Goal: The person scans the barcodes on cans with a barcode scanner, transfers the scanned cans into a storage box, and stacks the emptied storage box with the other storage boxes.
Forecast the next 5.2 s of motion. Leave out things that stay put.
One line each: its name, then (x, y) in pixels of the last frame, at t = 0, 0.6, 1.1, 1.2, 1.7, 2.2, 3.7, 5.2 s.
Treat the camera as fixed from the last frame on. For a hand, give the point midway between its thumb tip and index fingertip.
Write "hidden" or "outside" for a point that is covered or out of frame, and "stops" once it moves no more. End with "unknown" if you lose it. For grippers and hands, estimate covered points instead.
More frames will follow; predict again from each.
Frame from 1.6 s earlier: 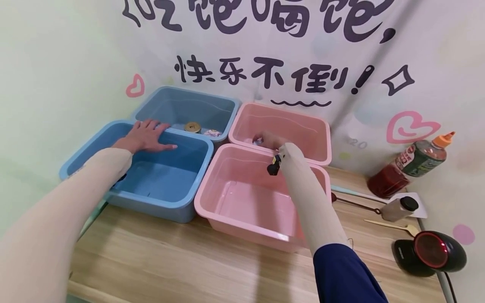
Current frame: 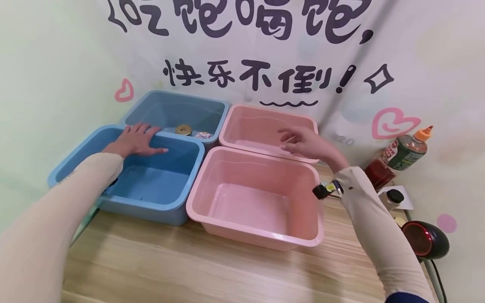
pink plastic storage box: (255, 199) (255, 199) (255, 199) (255, 199) (255, 199) (255, 199) (272, 204) (278, 205)
left hand: (163, 139) (163, 140) (163, 140) (163, 140) (162, 139) (163, 133) (222, 175) (222, 175)
right hand: (278, 139) (317, 170) (312, 187) (312, 187) (312, 188) (311, 188) (328, 192) (345, 193)

